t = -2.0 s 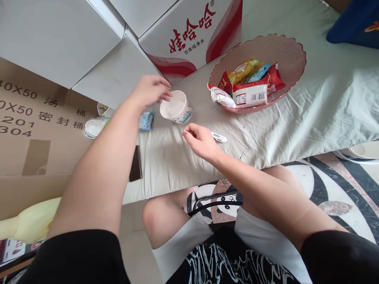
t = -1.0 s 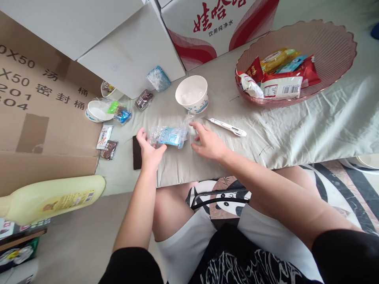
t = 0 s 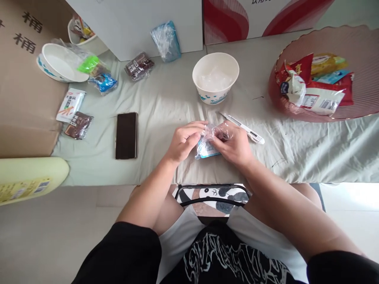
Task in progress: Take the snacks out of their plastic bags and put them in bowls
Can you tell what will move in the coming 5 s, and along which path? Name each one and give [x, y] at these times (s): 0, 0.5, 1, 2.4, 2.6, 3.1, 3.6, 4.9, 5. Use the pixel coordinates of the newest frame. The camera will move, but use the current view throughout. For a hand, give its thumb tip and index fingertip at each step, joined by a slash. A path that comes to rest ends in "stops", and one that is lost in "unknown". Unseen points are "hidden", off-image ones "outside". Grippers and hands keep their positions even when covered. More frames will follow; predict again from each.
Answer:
bunch of blue snack packets: [207, 145] [202, 150] [207, 140] [206, 134] [205, 131] [207, 127] [211, 131] [293, 135] outside
clear plastic wrap: [211, 138] [204, 146] [210, 141] [213, 136] [215, 139] [221, 128] [194, 144] [178, 105] [184, 105]
left hand: [206, 136]/[210, 139] [207, 140]/[203, 126] [207, 134]/[202, 125] [198, 126]/[201, 119] [195, 124]/[189, 113] [194, 136]/[193, 127] [184, 126]/[184, 132] [159, 112]/[154, 121] [164, 111]/[159, 120]
right hand: [206, 133]/[216, 138] [202, 144]/[210, 137] [223, 124]/[225, 122] [234, 132]/[233, 111] [232, 138]/[225, 127] [240, 131]/[239, 122] [220, 136]/[219, 129] [276, 131]/[290, 116] [361, 79]/outside

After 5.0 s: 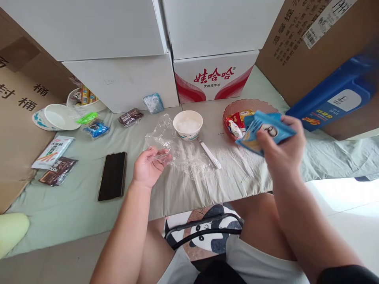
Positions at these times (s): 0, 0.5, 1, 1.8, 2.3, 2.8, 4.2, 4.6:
bunch of blue snack packets: [264, 131] [265, 117] stops
clear plastic wrap: [171, 146] [154, 168] [194, 200] [181, 160] [179, 160] [184, 166] [196, 166] [190, 163]
left hand: [156, 151]/[151, 157] [159, 173]/[155, 178] [176, 172]/[178, 185] [159, 160]/[139, 140] [160, 160]/[156, 159] [151, 149]/[156, 156] [186, 162]/[180, 143] [177, 157]/[182, 150]
right hand: [255, 128]/[272, 119] [209, 156]/[209, 147] [194, 185]/[183, 167] [220, 150]/[217, 148] [220, 150]/[216, 152] [231, 150]/[234, 156] [203, 156]/[210, 156] [198, 170]/[202, 170]

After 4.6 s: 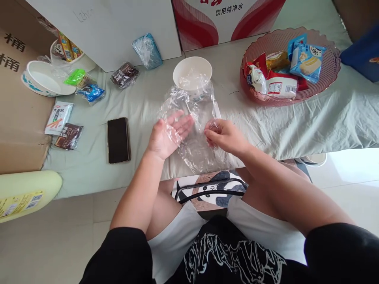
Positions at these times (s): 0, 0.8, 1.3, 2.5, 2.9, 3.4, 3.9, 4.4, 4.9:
clear plastic wrap: [192, 126] [202, 127] [196, 137] [200, 121] [197, 126] [195, 124] hidden hidden hidden
bunch of blue snack packets: [147, 51] [147, 51] [147, 51] [147, 51] [147, 51] [147, 51] [147, 51] [147, 51] [146, 73]
clear plastic wrap: [147, 51] [147, 51] [147, 51] [147, 51] [147, 51] [147, 51] [147, 51] [147, 51] [146, 73]
left hand: [174, 117]/[182, 112] [175, 121]/[179, 130] [183, 127]/[169, 106] [176, 119]/[169, 118] [194, 122]/[194, 117] [167, 118]/[165, 119] [160, 120]/[158, 122] [151, 121]/[148, 123] [147, 115]/[143, 119]
right hand: [202, 135]/[206, 135] [214, 127]/[216, 125] [208, 124]/[213, 99] [211, 128]/[212, 119] [194, 130]/[201, 118] [196, 127]/[203, 126] [184, 88]/[180, 85] [145, 60]/[138, 49] [145, 72]/[149, 73]

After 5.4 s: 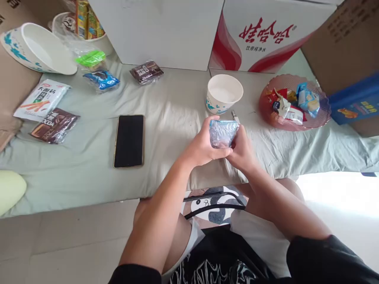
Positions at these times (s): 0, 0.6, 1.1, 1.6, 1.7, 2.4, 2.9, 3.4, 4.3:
bunch of blue snack packets: [223, 133] [225, 138] [209, 130] [204, 122] [194, 118] [223, 141] [222, 144] [221, 135] [218, 140]
clear plastic wrap: [223, 133] [223, 140] [209, 130] [203, 121] [193, 117] [217, 139] [217, 144] [221, 134] [210, 162]
white utility knife: [235, 118] [235, 118] [241, 130] [230, 131] [232, 131] [252, 129] stops
left hand: [231, 149]/[220, 118] [227, 129]/[220, 119] [216, 135]/[199, 111] [211, 126]/[187, 103] [202, 120]/[180, 102] [211, 132]/[207, 123] [217, 145]/[213, 141] [194, 132]/[196, 128] [200, 150]/[200, 138]
right hand: [214, 145]/[224, 131] [232, 146]/[232, 134] [250, 134]/[244, 132] [239, 138]/[230, 144] [241, 137]/[233, 141] [235, 145]/[226, 133] [230, 145]/[222, 136] [257, 134]/[259, 123] [236, 146]/[230, 141]

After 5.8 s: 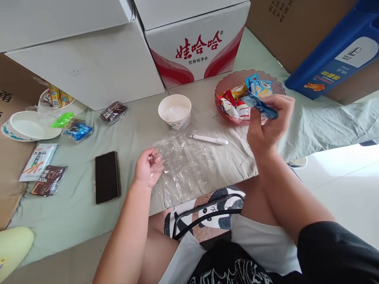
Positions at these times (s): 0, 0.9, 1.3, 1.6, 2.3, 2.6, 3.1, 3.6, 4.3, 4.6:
clear plastic wrap: [184, 164] [184, 168] [182, 205] [184, 176] [179, 173] [182, 170] [207, 181] [193, 197] [189, 157] [187, 166]
left hand: [156, 149]/[151, 157] [165, 158]/[157, 165] [163, 183]/[160, 190] [161, 166]/[153, 153] [152, 166]/[148, 161] [146, 164]/[142, 161] [147, 164]/[144, 156] [158, 162]/[162, 145] [175, 159]/[173, 155] [167, 153]/[171, 162]
right hand: [254, 109]/[256, 95] [204, 154]/[200, 136] [188, 168]/[187, 154] [202, 145]/[206, 145] [204, 151]/[206, 147] [209, 141]/[214, 138] [256, 126]/[228, 152] [185, 200]/[191, 198] [196, 155]/[194, 155] [200, 145]/[194, 142]

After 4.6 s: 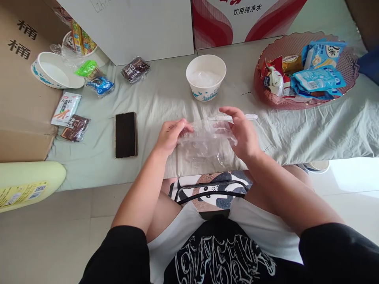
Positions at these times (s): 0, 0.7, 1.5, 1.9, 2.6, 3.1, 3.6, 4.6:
clear plastic wrap: [206, 138] [201, 131] [202, 122] [203, 129] [179, 79] hidden hidden hidden
plastic-wrapped dark brown snack bundle: [136, 69] [136, 69] [136, 69] [136, 69] [136, 69] hidden hidden [172, 120]
left hand: [189, 120]/[190, 132] [193, 130]/[190, 126] [192, 129]/[189, 120] [197, 127]/[197, 127] [179, 88]/[171, 91] [212, 72]/[209, 64] unknown
right hand: [227, 118]/[220, 114] [214, 129]/[212, 126] [213, 132]/[217, 133] [204, 132]/[210, 124] [223, 116]/[221, 112] [222, 122]/[219, 118] [212, 125]/[208, 122] [236, 118]/[229, 104]

